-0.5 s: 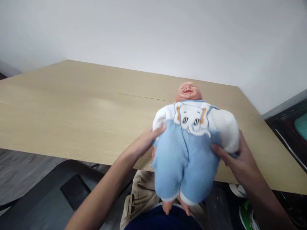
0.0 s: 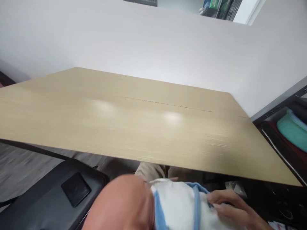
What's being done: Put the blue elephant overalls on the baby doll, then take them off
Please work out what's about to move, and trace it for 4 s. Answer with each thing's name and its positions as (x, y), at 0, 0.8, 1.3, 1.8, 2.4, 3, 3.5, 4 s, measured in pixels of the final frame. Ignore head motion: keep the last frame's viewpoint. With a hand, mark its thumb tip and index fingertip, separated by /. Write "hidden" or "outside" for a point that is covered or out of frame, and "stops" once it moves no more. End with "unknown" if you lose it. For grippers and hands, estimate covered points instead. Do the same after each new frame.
baby doll in white outfit: (176, 157) (158, 217) (164, 215) (159, 218) (156, 213) stops
blue elephant overalls: (186, 164) (192, 197) (190, 202) (188, 208) (190, 214) (189, 209) (191, 212) (188, 211)

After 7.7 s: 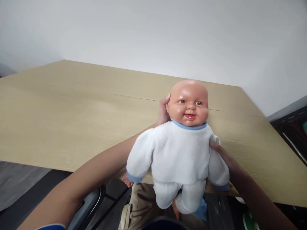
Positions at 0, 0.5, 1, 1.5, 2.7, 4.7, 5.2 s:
baby doll in white outfit: (181, 163) (174, 132) (172, 114) (171, 110) (171, 110) (171, 117) (171, 117)
blue elephant overalls: (201, 210) hidden hidden hidden hidden (192, 194) (220, 225)
left hand: (170, 93)/(187, 95) (163, 89)/(176, 88) (168, 84)/(177, 86) (167, 84)/(175, 88) (171, 86)/(178, 91) (182, 199)/(180, 184) outside/(196, 221)

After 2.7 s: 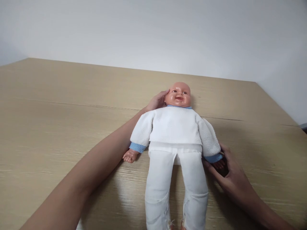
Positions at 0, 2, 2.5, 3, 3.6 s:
baby doll in white outfit: (176, 139) (179, 172) stops
left hand: (171, 89)/(180, 94) outside unknown
right hand: (206, 160)/(210, 144) outside/(210, 227) unknown

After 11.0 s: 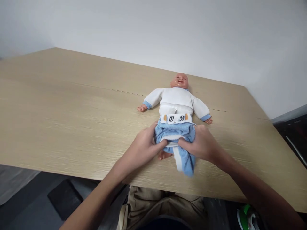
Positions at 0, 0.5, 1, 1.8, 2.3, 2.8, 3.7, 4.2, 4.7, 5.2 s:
blue elephant overalls: (176, 137) (169, 153) (168, 153) (168, 135) (171, 132) (175, 139) (185, 142) (193, 144) (191, 137) (191, 134)
left hand: (166, 139)/(167, 133) (161, 155)/(161, 145) (160, 157)/(152, 162) (155, 138)/(154, 131) (155, 132)/(157, 124) (165, 125)/(168, 111) (188, 146)/(190, 141) (189, 147)/(194, 149) (180, 148)/(189, 143) (185, 147)/(190, 143)
right hand: (179, 139)/(188, 142) (171, 152)/(172, 148) (169, 152)/(169, 143) (170, 144)/(171, 143) (180, 132)/(177, 123) (188, 134)/(190, 128) (197, 134)/(189, 137) (201, 131)/(197, 139) (204, 132)/(196, 135) (212, 146)/(192, 137)

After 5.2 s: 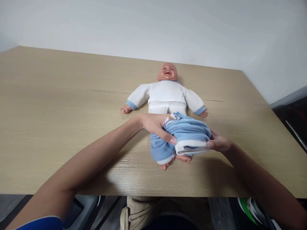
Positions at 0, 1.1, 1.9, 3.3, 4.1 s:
blue elephant overalls: (181, 135) (177, 155) (178, 147) (168, 135) (166, 128)
left hand: (174, 153)/(181, 145) (171, 152)/(177, 139) (180, 155)/(182, 133) (152, 131)/(153, 128) (156, 101)/(154, 106)
right hand: (205, 148)/(184, 137) (182, 168)/(187, 167) (190, 155)/(193, 145) (185, 114)/(184, 120) (182, 103)/(183, 111)

